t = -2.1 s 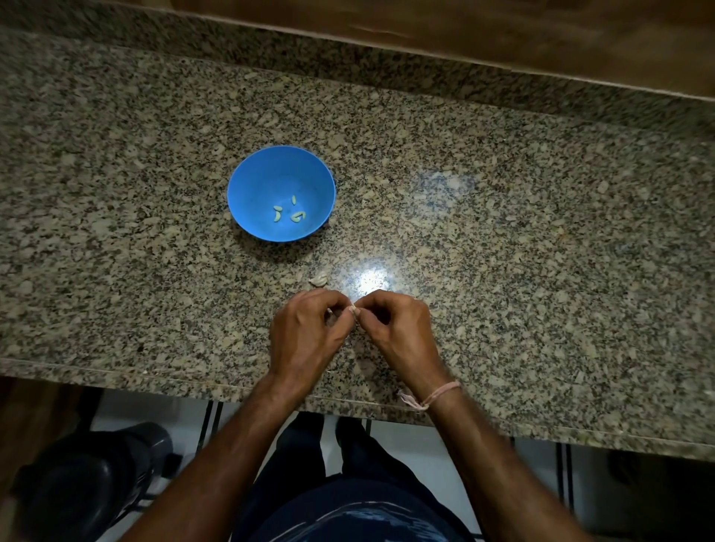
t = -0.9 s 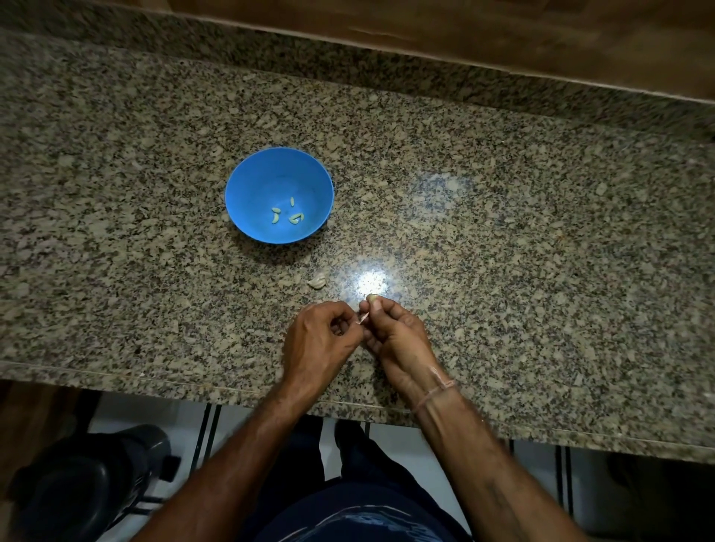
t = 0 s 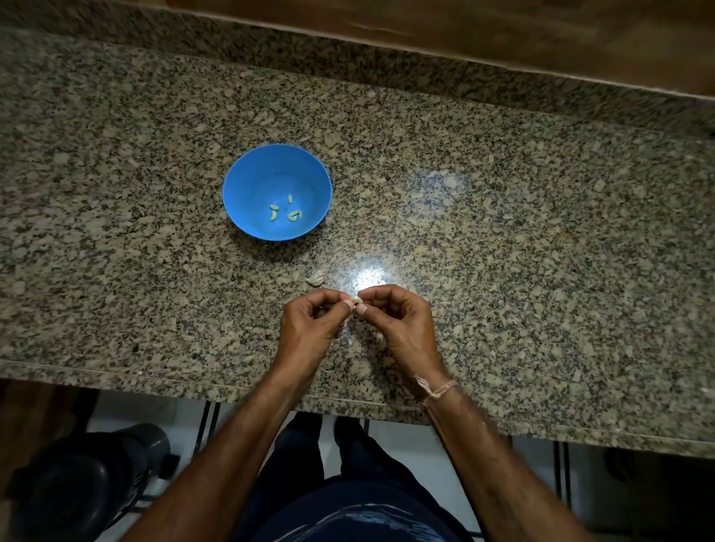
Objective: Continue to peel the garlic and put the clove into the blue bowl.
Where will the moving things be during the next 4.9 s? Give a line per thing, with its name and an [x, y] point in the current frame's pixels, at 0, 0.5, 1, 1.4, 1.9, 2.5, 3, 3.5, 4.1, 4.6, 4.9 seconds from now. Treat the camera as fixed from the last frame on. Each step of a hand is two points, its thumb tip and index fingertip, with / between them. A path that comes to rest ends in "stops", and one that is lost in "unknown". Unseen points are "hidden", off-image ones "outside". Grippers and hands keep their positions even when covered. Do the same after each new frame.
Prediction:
small garlic clove: [356, 302] [363, 302] [361, 311] [361, 312] [361, 310] [362, 308] [356, 310] [354, 314] [355, 313] [348, 314] [345, 312]
left hand: [352, 302]/[353, 301] [352, 314]/[352, 320] [355, 309]/[359, 309] [354, 313]/[357, 312] [358, 310]/[358, 312] [350, 310]/[352, 305] [351, 307]/[354, 315] [347, 312]/[351, 321] [345, 305]/[345, 317] stops
right hand: [359, 309]/[364, 297] [365, 310]/[363, 298] [363, 317]/[366, 306] [365, 318]/[367, 307] [363, 315]/[363, 308] [370, 313]/[368, 303] [363, 312]/[363, 308] [360, 315]/[362, 313] [359, 320]/[355, 318] [357, 319]/[352, 320] [353, 316]/[355, 313]

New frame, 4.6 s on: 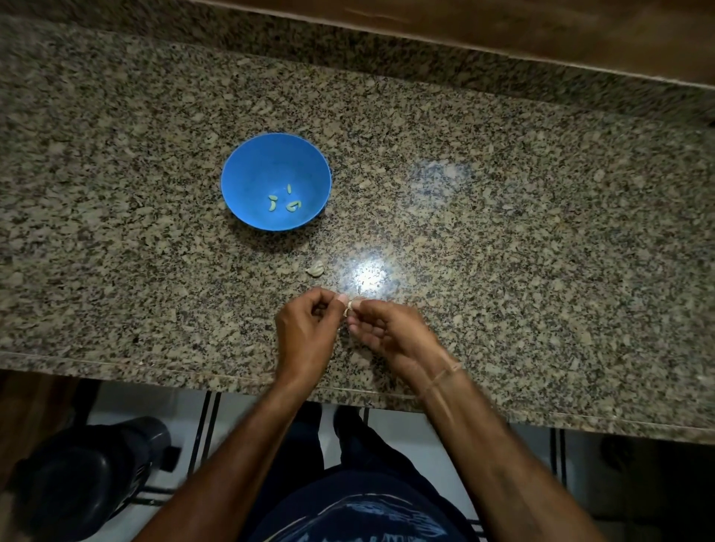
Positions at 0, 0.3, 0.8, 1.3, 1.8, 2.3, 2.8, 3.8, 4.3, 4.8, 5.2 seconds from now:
small garlic clove: [349, 304] [345, 302] [344, 304] [355, 302] [356, 299] [353, 302] [357, 295] [357, 289] [363, 285] [361, 290] [367, 291]
left hand: [340, 295]/[343, 305] [343, 300]/[344, 305] [337, 303]/[345, 310] [341, 301]/[343, 312] [347, 299]/[350, 299] [348, 298]/[354, 305] [353, 305]/[353, 299] [352, 292]/[363, 294] [357, 287]/[359, 292] [357, 287]/[353, 287] [355, 288]/[353, 293]
right hand: [358, 308]/[353, 310] [354, 306]/[355, 303] [353, 309]/[355, 305] [362, 312]/[361, 305] [369, 311]/[364, 294] [357, 306]/[362, 300] [366, 302]/[364, 293] [361, 295]/[356, 288] [364, 293]/[363, 283] [365, 293]/[365, 288] [369, 298]/[365, 282]

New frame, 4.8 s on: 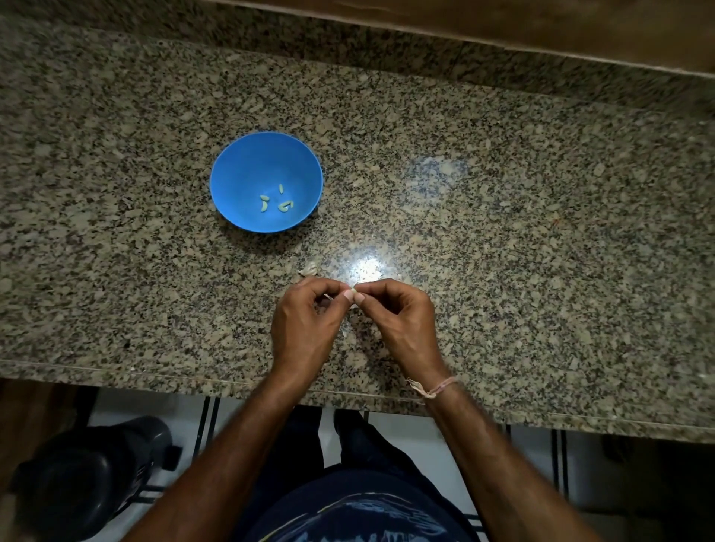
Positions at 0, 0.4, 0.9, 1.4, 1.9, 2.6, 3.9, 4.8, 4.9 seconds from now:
small garlic clove: [354, 293] [360, 293] [362, 296] [359, 296] [355, 302] [364, 301] hidden [273, 293] [273, 293]
papery garlic skin: hidden hidden hidden hidden hidden [346, 307] [334, 325] [337, 312] [336, 311]
left hand: [350, 290]/[345, 289] [348, 291]/[346, 295] [355, 296]/[352, 288] [353, 294]/[348, 291] [350, 299]/[346, 299] [338, 301]/[338, 303] [300, 315]/[288, 294] [306, 323]/[309, 322] [307, 324]/[308, 323]
right hand: [357, 296]/[358, 290] [362, 301]/[359, 284] [366, 299]/[364, 286] [361, 308]/[361, 289] [357, 312]/[356, 292] [364, 307]/[362, 294] [364, 306]/[362, 286] [345, 310]/[336, 293] [356, 310]/[351, 283]

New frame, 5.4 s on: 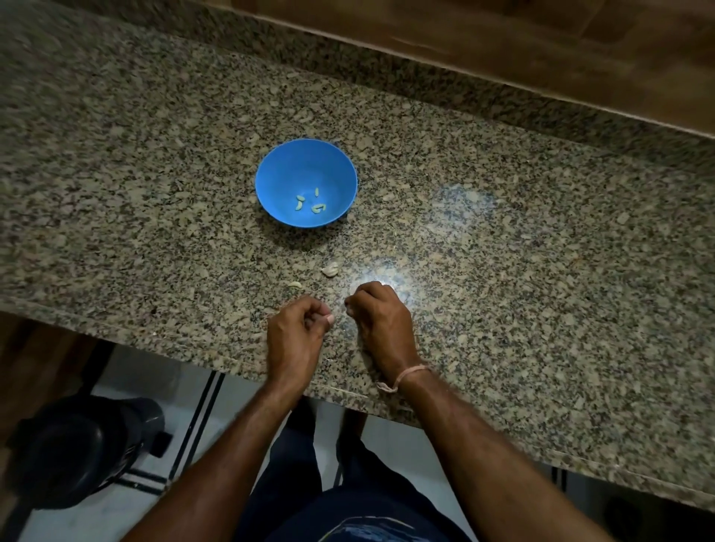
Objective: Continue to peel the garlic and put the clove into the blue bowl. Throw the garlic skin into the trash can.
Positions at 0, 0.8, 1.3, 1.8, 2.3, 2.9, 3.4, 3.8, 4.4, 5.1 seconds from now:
papery garlic skin: [347, 306] [270, 325] outside outside [46, 463] hidden hidden hidden hidden hidden
left hand: [330, 315]/[328, 314] [251, 337]/[246, 340] outside outside [30, 495]/[29, 492] [29, 473]/[49, 466] outside outside [243, 385]/[237, 351] [294, 285]/[295, 283]
right hand: [350, 306]/[350, 305] [272, 338]/[268, 342] outside outside [50, 467]/[42, 468] [11, 462]/[11, 472] outside outside [288, 369]/[291, 347] [332, 294]/[356, 247]

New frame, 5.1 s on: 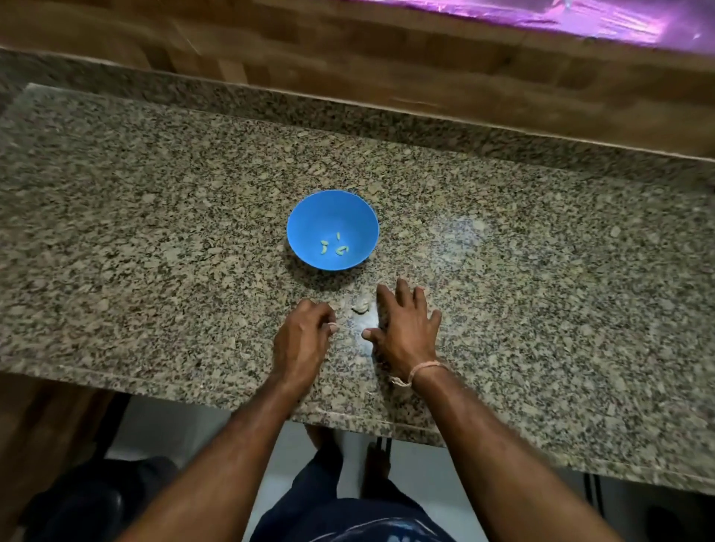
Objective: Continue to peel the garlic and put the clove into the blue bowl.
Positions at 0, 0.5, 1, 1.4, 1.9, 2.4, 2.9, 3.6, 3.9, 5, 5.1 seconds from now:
small garlic clove: [332, 325] [327, 243] [346, 247] stops
partial garlic bulb: [361, 307] [361, 307] [362, 307] [382, 300] [405, 313] [398, 321] [366, 310] [361, 306] stops
left hand: [330, 325]/[331, 323] [328, 244]/[326, 233] [363, 308]/[363, 296] [378, 302]/[384, 291] [406, 315]/[409, 299] [398, 327]/[403, 314] [365, 310]/[367, 299] [368, 345]/[357, 326] [368, 344]/[360, 327] [397, 335]/[397, 331] [395, 334]/[396, 332]
right hand: [365, 329]/[382, 283] [365, 326]/[383, 280] [385, 326]/[379, 301] [395, 305]/[392, 291] [408, 315]/[417, 308] [400, 321]/[405, 320] [394, 332]/[397, 331] [397, 342]/[400, 349] [400, 342]/[401, 347] [406, 333]/[405, 330] [406, 333]/[405, 330]

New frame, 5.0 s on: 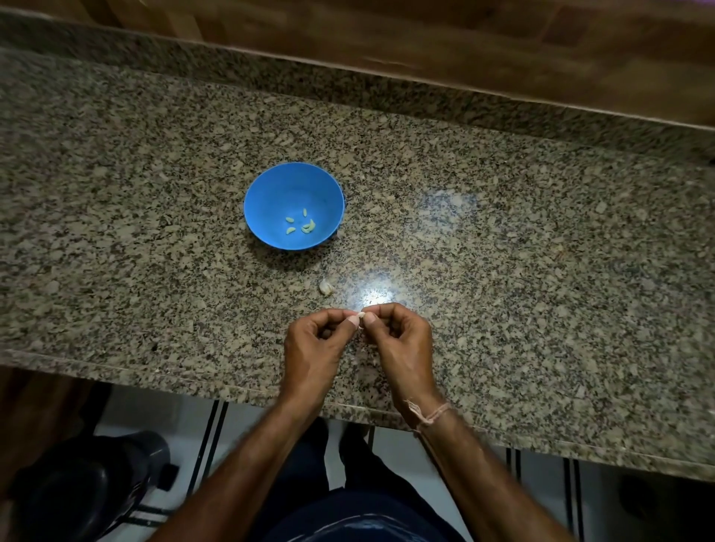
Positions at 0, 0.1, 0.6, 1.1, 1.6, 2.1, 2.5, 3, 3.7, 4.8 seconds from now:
small garlic clove: [361, 316] [361, 316] [360, 310] [360, 315] [360, 317] [374, 308] [368, 312] [367, 314] [367, 324] [373, 316]

